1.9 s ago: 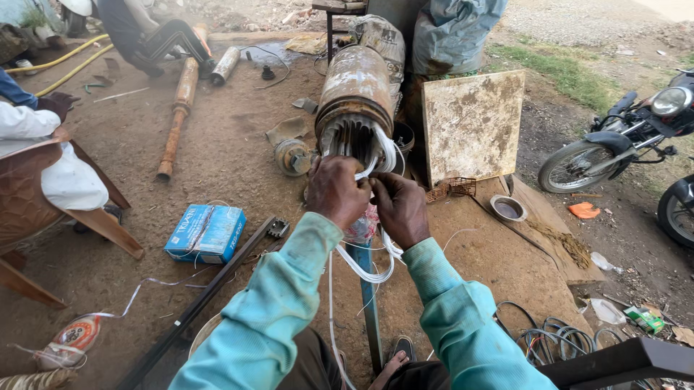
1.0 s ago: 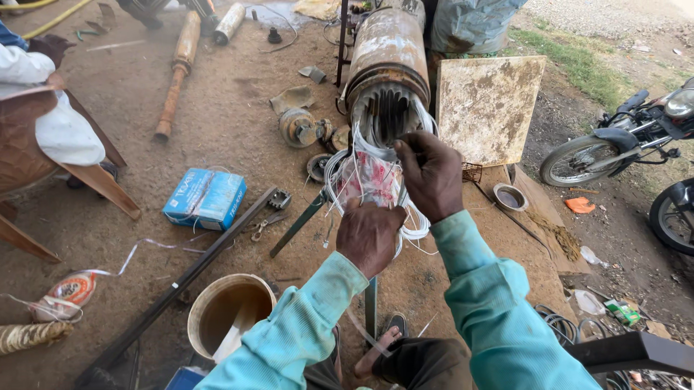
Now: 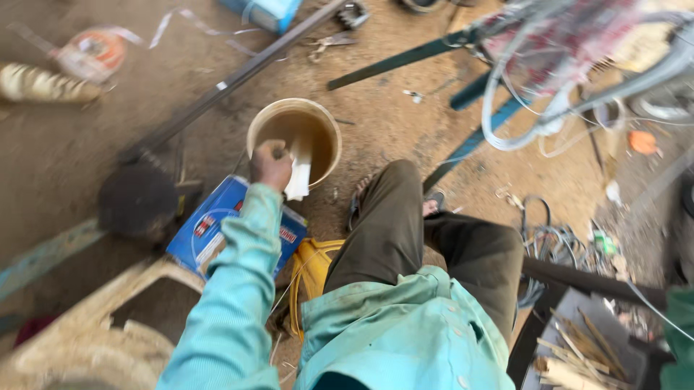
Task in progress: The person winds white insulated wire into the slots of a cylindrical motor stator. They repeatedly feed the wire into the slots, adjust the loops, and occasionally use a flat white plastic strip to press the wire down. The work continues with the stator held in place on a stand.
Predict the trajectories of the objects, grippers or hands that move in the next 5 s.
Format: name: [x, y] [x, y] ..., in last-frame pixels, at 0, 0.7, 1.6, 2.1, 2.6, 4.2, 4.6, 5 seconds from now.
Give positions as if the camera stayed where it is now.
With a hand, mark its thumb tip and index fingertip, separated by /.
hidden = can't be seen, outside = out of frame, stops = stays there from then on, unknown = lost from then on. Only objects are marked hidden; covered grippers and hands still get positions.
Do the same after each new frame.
white insulated winding wire: [455, 145] outside outside outside outside outside outside outside
hanging coil of white wire: [584, 3] [584, 3] [584, 3] [584, 3] [584, 3] [584, 3] [584, 3] [546, 15]
left hand: [293, 150]/[288, 139] [653, 75]/[658, 53] outside outside outside [571, 42]/[558, 26] unknown
right hand: [646, 94]/[662, 84] outside outside outside outside unknown

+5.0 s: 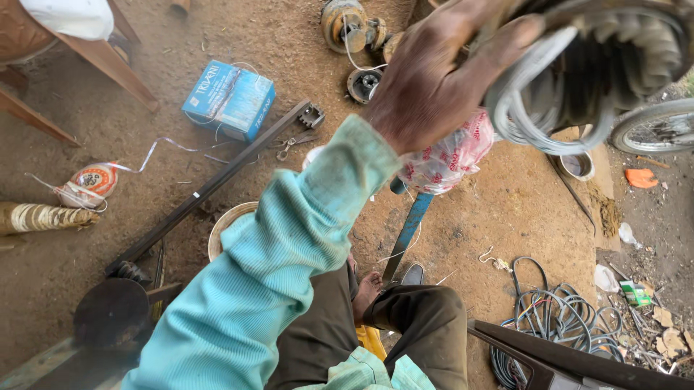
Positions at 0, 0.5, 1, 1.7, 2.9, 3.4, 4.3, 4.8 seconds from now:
cylindrical motor stator: [591, 54] [603, 44] [634, 3] stops
white insulated winding wire: [526, 114] [536, 112] [530, 132] [510, 106] [502, 87] [506, 120] [514, 121] [530, 131]
hanging coil of white wire: [440, 140] [378, 148] [385, 199] stops
left hand: [496, 47]/[489, 24] [400, 146]/[399, 145] [540, 147]/[539, 116] [539, 149]/[553, 132] [541, 128]/[516, 128] [516, 166]/[501, 156] [542, 170]/[541, 145] [525, 133]/[515, 135]

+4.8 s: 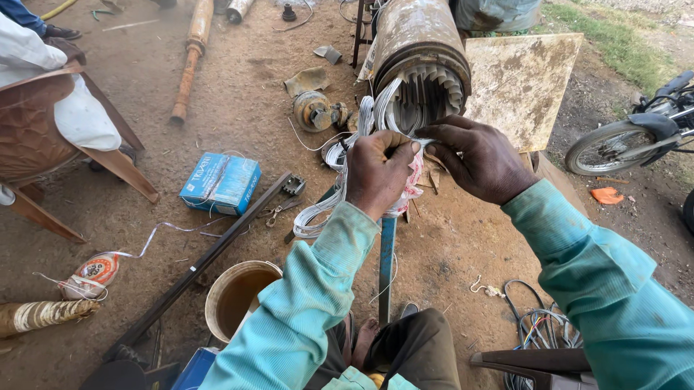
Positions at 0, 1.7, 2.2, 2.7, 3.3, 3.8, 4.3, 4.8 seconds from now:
left hand: [416, 143]/[413, 147] [252, 241]/[246, 233] [419, 140]/[409, 139] [410, 132]/[399, 135] [412, 146]/[405, 139] [412, 153]/[407, 144] [411, 151]/[402, 146] [414, 138]/[406, 137]
right hand: [431, 150]/[422, 133] [455, 140]/[452, 130] [442, 143]/[426, 136] [432, 142]/[418, 134] [427, 146]/[418, 135] [425, 160]/[427, 135] [420, 152]/[434, 142] [432, 147]/[425, 139]

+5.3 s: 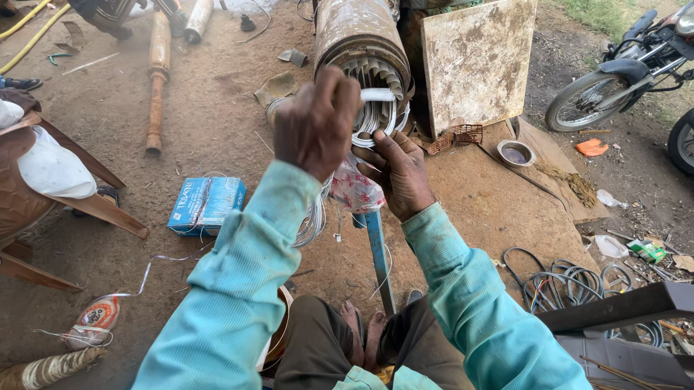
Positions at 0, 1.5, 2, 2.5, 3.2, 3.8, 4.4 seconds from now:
white insulated winding wire: [374, 108] [366, 112] [364, 116] [361, 115] [356, 115] [362, 114] [364, 116]
left hand: [358, 91]/[344, 94] [371, 144]/[350, 144] [365, 142]/[345, 148] [352, 140]/[342, 138] [359, 140]/[333, 144] [357, 132]/[347, 139] [342, 151]/[358, 131]
right hand: [383, 132]/[373, 131] [389, 139]/[382, 130] [385, 140]/[382, 131] [382, 143]/[381, 130] [375, 136]/[378, 126] [376, 134]/[384, 129] [390, 146]/[382, 132]

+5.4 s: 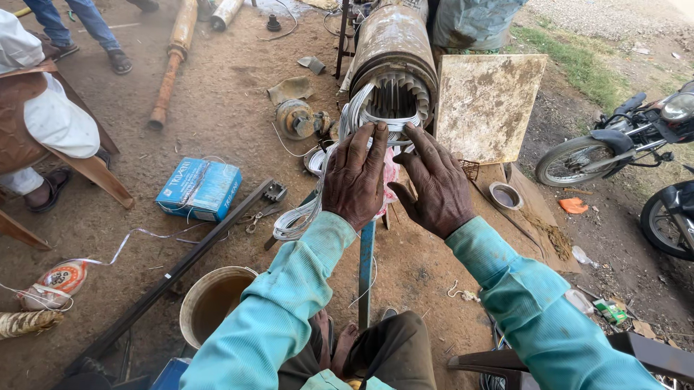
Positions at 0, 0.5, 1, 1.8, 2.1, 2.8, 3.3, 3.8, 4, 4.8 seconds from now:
white insulated winding wire: [393, 126] [387, 126] [387, 125] [390, 117] [389, 123] [388, 125] [392, 127] [393, 144] [394, 143] [393, 138]
left hand: [379, 165]/[380, 123] [381, 155]/[384, 142] [381, 144]/[371, 149] [379, 130]/[375, 134] [374, 146]/[381, 131] [364, 150]/[375, 136] [375, 128]/[382, 115] [383, 146]/[382, 146] [369, 129]/[371, 145] [373, 132]/[374, 126]
right hand: [392, 185]/[402, 156] [402, 164]/[399, 138] [400, 149]/[399, 138] [398, 139]/[407, 134] [400, 141]/[399, 136] [407, 154]/[392, 139] [408, 166]/[394, 137] [409, 150]/[403, 133] [413, 146]/[406, 139] [403, 133]/[406, 132]

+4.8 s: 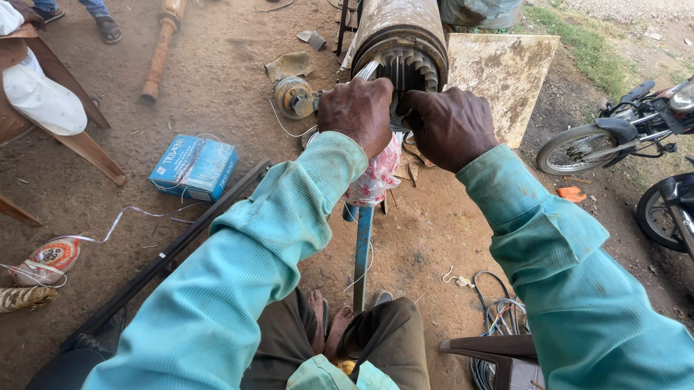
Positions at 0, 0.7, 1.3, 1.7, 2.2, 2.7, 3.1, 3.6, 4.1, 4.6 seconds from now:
cylindrical motor stator: [399, 49] [399, 49] [394, 43] [390, 41] [381, 45] [378, 46] [378, 44] [379, 42] [383, 40] [411, 49]
white insulated winding wire: [397, 121] [390, 130] [361, 118] [330, 100] [347, 108] [349, 111] [341, 105] [329, 98] [314, 89] [320, 90]
left hand: [376, 114]/[377, 107] [372, 133]/[382, 125] [349, 120]/[363, 112] [326, 90]/[323, 82] [339, 90]/[334, 83] [335, 89]/[335, 78] [329, 82]/[331, 68] [324, 78]/[322, 74] [307, 65]/[314, 48] [307, 61]/[314, 54]
right hand: [408, 116]/[411, 115] [415, 145]/[401, 125] [369, 159]/[374, 114] [346, 159]/[350, 106] [379, 112]/[403, 109] [377, 112]/[408, 92] [370, 103]/[400, 87] [355, 105]/[405, 92] [527, 18]/[518, 24] [522, 44]/[510, 26]

